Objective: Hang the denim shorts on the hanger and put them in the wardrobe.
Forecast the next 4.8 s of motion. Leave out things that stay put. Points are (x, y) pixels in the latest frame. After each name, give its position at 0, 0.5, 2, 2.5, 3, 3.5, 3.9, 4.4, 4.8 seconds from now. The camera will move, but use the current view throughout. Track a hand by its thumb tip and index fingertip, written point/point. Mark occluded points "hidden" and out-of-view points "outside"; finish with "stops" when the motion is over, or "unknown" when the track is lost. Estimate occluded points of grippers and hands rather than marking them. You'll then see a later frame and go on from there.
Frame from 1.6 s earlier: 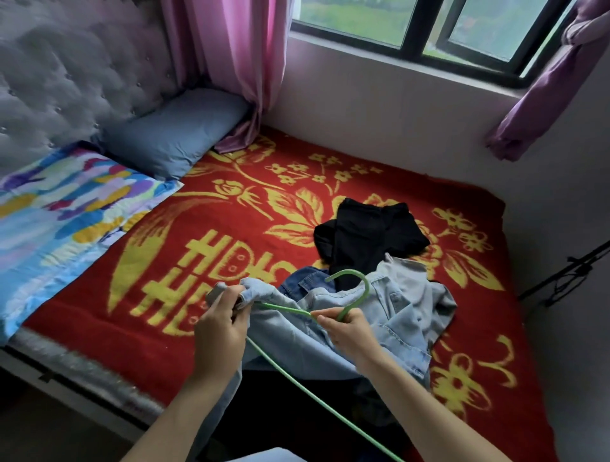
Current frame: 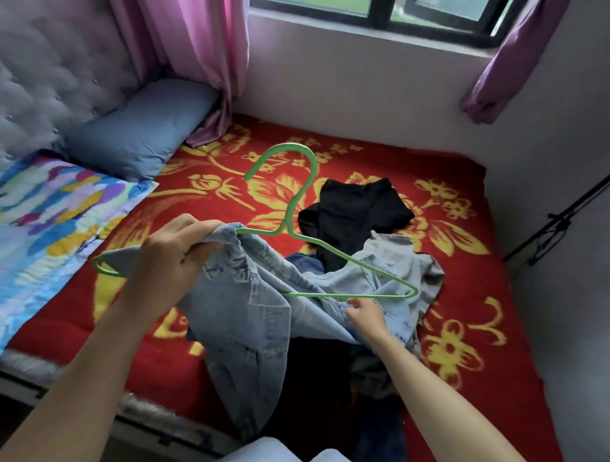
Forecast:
light blue denim garment: (267, 310) (252, 309) (137, 254) outside hidden hidden hidden hidden hidden
light green plastic hanger: (281, 248) (221, 245) outside hidden hidden hidden hidden hidden hidden
left hand: (219, 238)/(225, 222) (158, 247)/(176, 219) outside unknown
right hand: (346, 307)/(344, 311) (346, 291)/(345, 293) (165, 93)/(214, 82) outside unknown

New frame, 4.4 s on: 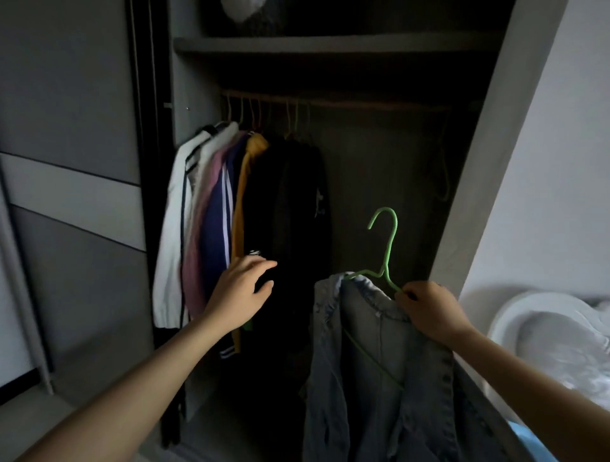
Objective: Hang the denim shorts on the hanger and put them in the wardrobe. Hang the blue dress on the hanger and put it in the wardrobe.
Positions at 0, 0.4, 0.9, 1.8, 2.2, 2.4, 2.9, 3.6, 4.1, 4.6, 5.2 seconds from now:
light blue denim garment: (381, 381) (335, 270) (268, 176) (287, 168) (279, 186) (279, 186) (279, 186) (279, 186) (279, 186) hidden hidden
light green plastic hanger: (383, 281) (345, 210) (314, 137) (311, 130) (308, 137) (308, 137) (308, 137) (308, 137) hidden hidden hidden
thin lime green hanger: (443, 167) (443, 167) (443, 167) (443, 167) (443, 167) (443, 167) (440, 166) (409, 195) (533, 387) hidden hidden
left hand: (271, 279)/(275, 258) (272, 208)/(273, 206) (292, 161)/(294, 150) (264, 151)/(289, 144) (293, 151)/(295, 154) (321, 157)/(322, 159) (339, 183)/(335, 190) (348, 225)/(358, 206) (396, 306)/(395, 269) outside unknown
right hand: (399, 292)/(404, 309) (358, 219)/(360, 231) (331, 139)/(337, 146) (322, 131)/(328, 129) (342, 130)/(352, 135) (389, 146)/(400, 143) (443, 166)/(451, 168) (426, 213)/(438, 203) outside unknown

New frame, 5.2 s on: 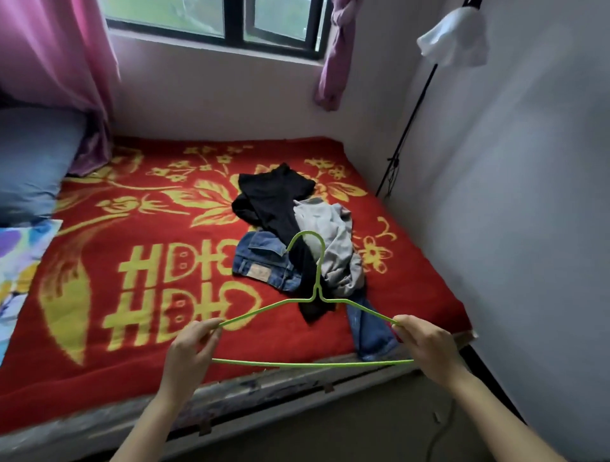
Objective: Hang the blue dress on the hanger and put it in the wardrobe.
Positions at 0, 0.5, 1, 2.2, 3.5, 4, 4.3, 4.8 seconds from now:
thin lime green hanger: (315, 324) (392, 322) (589, 381) hidden hidden (472, 237) (317, 214) (220, 270)
blue dress: hidden hidden hidden hidden outside (379, 252) (288, 242) (232, 281)
left hand: (215, 337)/(220, 323) (317, 300)/(325, 296) (487, 302)/(491, 304) unknown
right hand: (398, 318)/(394, 318) (444, 327)/(443, 329) (607, 348)/outside unknown

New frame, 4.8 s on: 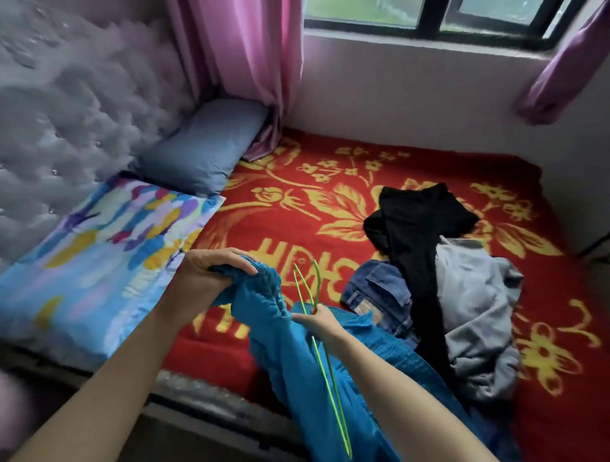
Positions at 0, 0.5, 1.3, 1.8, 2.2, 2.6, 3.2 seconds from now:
thin lime green hanger: (316, 329) (374, 132) (306, 258) (369, 258) (352, 288) (320, 291) (287, 291)
blue dress: (319, 371) (312, 260) (313, 340) (313, 339) (310, 348) (311, 351) (316, 346)
left hand: (229, 288)/(256, 281) (131, 212)/(147, 191) (262, 242)/(280, 267) (256, 291)/(258, 282) (251, 304)/(264, 294) (228, 321)/(219, 308) (249, 296)/(250, 293)
right hand: (288, 317)/(305, 318) (341, 124)/(368, 116) (301, 260)/(303, 264) (358, 244)/(360, 260) (343, 286)/(356, 295) (317, 284)/(325, 295) (310, 269)/(312, 261)

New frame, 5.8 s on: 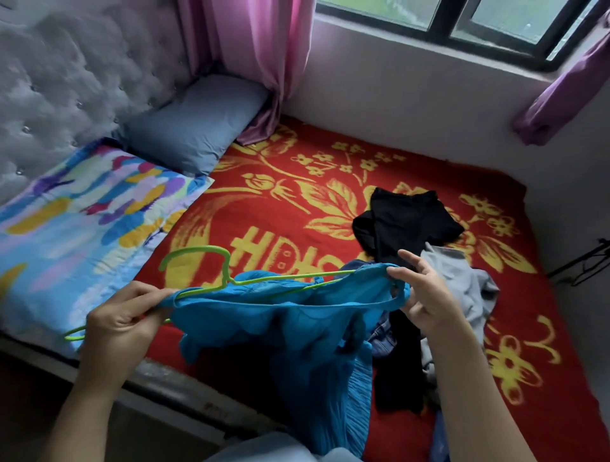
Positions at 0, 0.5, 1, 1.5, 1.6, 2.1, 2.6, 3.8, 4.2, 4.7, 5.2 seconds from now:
thin lime green hanger: (227, 291) (219, 294) (222, 307) (253, 286) (267, 276) (250, 158) outside hidden hidden hidden hidden
blue dress: (305, 348) (301, 345) (298, 355) (296, 353) (296, 348) (265, 281) (1, 375) hidden hidden hidden hidden
right hand: (383, 269)/(391, 249) (382, 265)/(387, 253) (369, 268)/(373, 258) (336, 268)/(331, 282) (349, 247)/(345, 272) (332, 166)/(344, 176) (154, 19)/(135, 14) unknown

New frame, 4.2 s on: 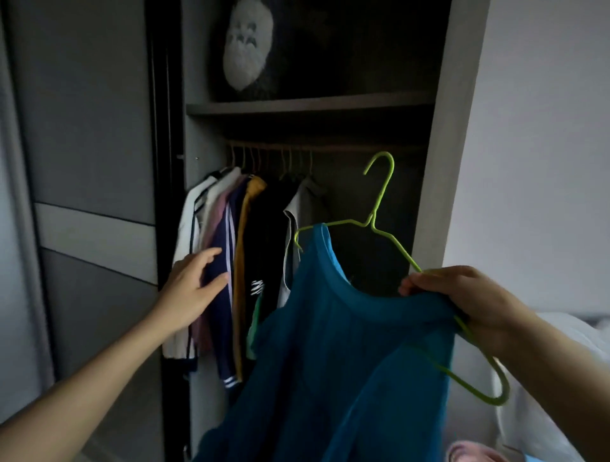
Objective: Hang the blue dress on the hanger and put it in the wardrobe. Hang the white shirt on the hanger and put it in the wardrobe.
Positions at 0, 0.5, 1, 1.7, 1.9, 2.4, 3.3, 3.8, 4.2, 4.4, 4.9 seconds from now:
thin lime green hanger: (367, 255) (347, 220) (342, 174) (320, 181) (317, 178) (317, 184) (317, 184) (317, 184) (317, 184) hidden hidden
blue dress: (343, 376) (334, 246) (287, 189) (282, 205) (275, 203) (277, 210) (277, 210) (277, 210) (277, 210) (277, 210) hidden
purple wire hanger: hidden hidden hidden (313, 163) (313, 163) (313, 163) (316, 171) (280, 172) (310, 229) (361, 308) hidden
left hand: (228, 273)/(222, 246) (273, 230)/(266, 211) (285, 182)/(285, 173) (292, 177)/(295, 170) (304, 175)/(308, 169) (338, 192)/(327, 199) (330, 197)/(322, 205) (359, 232)/(354, 192) (365, 269)/(356, 220) (366, 334)/(374, 279) outside
right hand: (406, 279)/(404, 292) (349, 222)/(344, 232) (335, 172)/(330, 180) (320, 190)/(319, 197) (319, 183)/(317, 194) (414, 204)/(429, 209) (382, 202)/(371, 196) (377, 235)/(360, 223) (357, 295)/(367, 302) (309, 410)/(384, 460) unknown

